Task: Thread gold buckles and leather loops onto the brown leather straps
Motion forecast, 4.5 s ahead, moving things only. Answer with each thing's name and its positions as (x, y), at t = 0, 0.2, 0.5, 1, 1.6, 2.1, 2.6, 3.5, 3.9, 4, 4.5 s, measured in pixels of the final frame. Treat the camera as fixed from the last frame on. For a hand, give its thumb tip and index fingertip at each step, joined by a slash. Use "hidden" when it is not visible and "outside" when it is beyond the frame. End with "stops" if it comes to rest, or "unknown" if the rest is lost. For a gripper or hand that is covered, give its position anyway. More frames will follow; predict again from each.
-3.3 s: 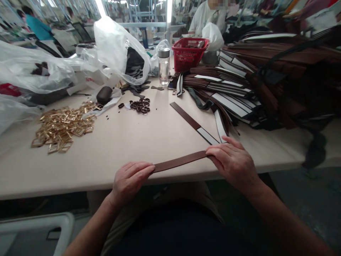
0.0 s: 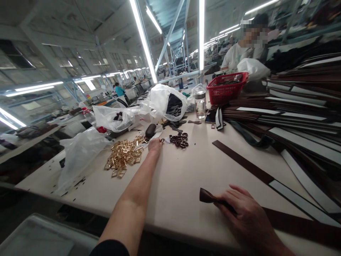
brown leather strap: (274, 220) (274, 221) (288, 223) (315, 235) (307, 227) (324, 236) (284, 222) (286, 221) (274, 216) (274, 217) (295, 223)
dark leather loop: (162, 140) (163, 140) (168, 144) (206, 190) (214, 214) (216, 199) (219, 197) hidden hidden hidden hidden
gold rectangular buckle: hidden hidden hidden hidden hidden hidden hidden hidden (137, 160) (138, 160) (161, 154)
left hand: (162, 143)/(162, 142) (164, 141)/(163, 142) (172, 143)/(170, 147) (207, 193)/(203, 198) (213, 202)/(210, 203) (215, 199)/(215, 203) (212, 196)/(213, 199) (151, 147)/(151, 147) (139, 155)/(139, 155) (140, 155)/(140, 155) (161, 155)/(160, 159)
right hand: (218, 200)/(216, 200) (217, 200)/(217, 200) (219, 197)/(218, 198) (221, 196)/(223, 198) (224, 214)/(225, 215) (220, 208)/(219, 192) (225, 205)/(223, 190) (226, 202)/(221, 195) (226, 203)/(220, 194) (225, 204)/(220, 194) (225, 200)/(220, 193)

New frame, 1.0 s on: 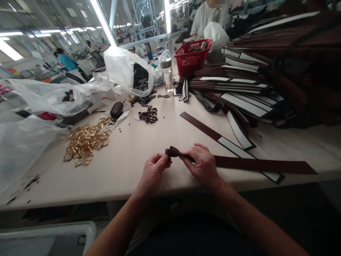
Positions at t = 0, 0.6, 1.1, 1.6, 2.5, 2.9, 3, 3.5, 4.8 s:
brown leather strap: (234, 163) (231, 159) (239, 162) (219, 160) (220, 159) (214, 159) (214, 159) (225, 159) (288, 153)
dark leather loop: (168, 153) (173, 170) (176, 158) (178, 156) hidden hidden hidden hidden hidden
gold rectangular buckle: hidden hidden hidden hidden hidden (105, 143) (106, 143) (127, 131) (159, 150)
left hand: (168, 155)/(167, 160) (172, 161)/(172, 162) (176, 158)/(177, 162) (174, 156)/(175, 159) (119, 127)/(119, 126) (107, 137)/(107, 137) (107, 137)/(108, 138) (126, 132)/(127, 136) (154, 150)/(156, 145)
right hand: (181, 155)/(182, 156) (182, 167)/(182, 168) (179, 164)/(179, 152) (184, 160)/(182, 150) (185, 159)/(181, 154) (184, 159)/(181, 154) (184, 160)/(181, 154) (184, 157)/(180, 153) (242, 145)/(243, 138)

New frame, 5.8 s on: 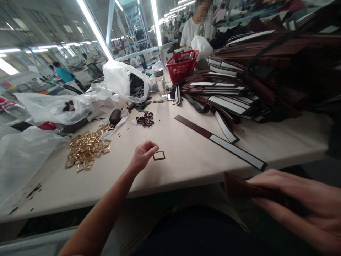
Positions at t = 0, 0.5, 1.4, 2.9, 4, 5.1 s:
brown leather strap: (209, 163) (195, 172) (189, 175) (191, 177) (195, 196) (172, 142)
gold rectangular buckle: (159, 156) (171, 161) (181, 171) (184, 170) (177, 196) (170, 173)
left hand: (159, 148)/(157, 150) (168, 158)/(165, 161) (178, 169)/(176, 172) (176, 180)/(181, 175) (179, 203)/(184, 202) (175, 173)/(174, 165)

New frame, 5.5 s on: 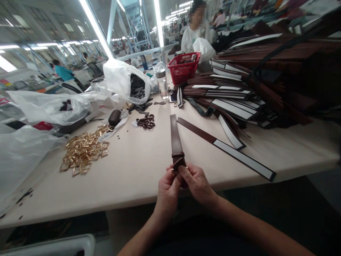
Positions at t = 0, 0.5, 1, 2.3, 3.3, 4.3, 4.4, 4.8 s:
brown leather strap: (175, 142) (181, 136) (181, 133) (178, 138) (182, 136) (175, 136) (175, 136) (179, 139)
dark leather loop: (178, 155) (187, 148) (185, 147) (180, 152) (182, 149) (182, 147) (181, 148) hidden
gold rectangular buckle: (180, 169) hidden hidden hidden hidden (186, 166) (186, 168) (187, 172)
dark leather loop: hidden hidden (149, 125) (176, 157) (179, 155) (182, 155) (181, 157) (182, 159)
left hand: (185, 173)/(187, 173) (159, 144)/(162, 144) (151, 128)/(151, 129) (175, 153)/(176, 155) (177, 153)/(178, 151) (180, 158)/(179, 154) (181, 160)/(181, 157) (183, 162)/(183, 165)
right hand: (180, 166)/(171, 171) (188, 152)/(185, 160) (186, 151)/(185, 160) (179, 161)/(181, 168) (180, 160)/(182, 165) (184, 158)/(184, 163) (184, 159)/(184, 164) (182, 165)/(184, 167)

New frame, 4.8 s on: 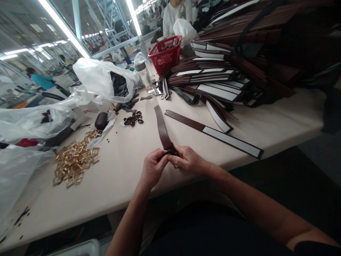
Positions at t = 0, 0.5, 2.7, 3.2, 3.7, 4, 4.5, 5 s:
brown leather strap with white patch: (204, 129) (204, 129) (204, 129) (200, 126) (191, 137) (192, 153) (204, 155) (212, 151)
left hand: (170, 155)/(171, 159) (172, 150)/(171, 140) unknown
right hand: (168, 159)/(172, 160) (172, 153)/(175, 158) (203, 113)/(204, 111) (192, 128)/(193, 125) (187, 138)/(184, 138) (197, 148)/(191, 150) (169, 183)/(165, 167) (168, 167)/(172, 167)

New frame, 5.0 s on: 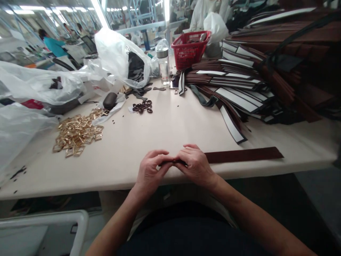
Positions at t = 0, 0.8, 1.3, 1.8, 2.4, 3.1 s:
brown leather strap with white patch: (221, 156) (227, 152) (228, 153) (245, 156) (240, 156) (244, 155)
dark leather loop: hidden hidden (141, 109) (163, 128) (172, 135) (177, 142)
dark leather loop: hidden hidden hidden (166, 131) (179, 127) (179, 127)
left hand: (173, 163)/(175, 159) (144, 112)/(144, 113) (143, 112)/(142, 112) (166, 130)/(163, 133) (175, 140)/(173, 139) (177, 140)/(175, 137)
right hand: (172, 161)/(176, 163) (191, 148)/(190, 149) (190, 149)/(190, 150) (189, 144)/(191, 145) (184, 145)/(187, 146) (187, 147)/(188, 148)

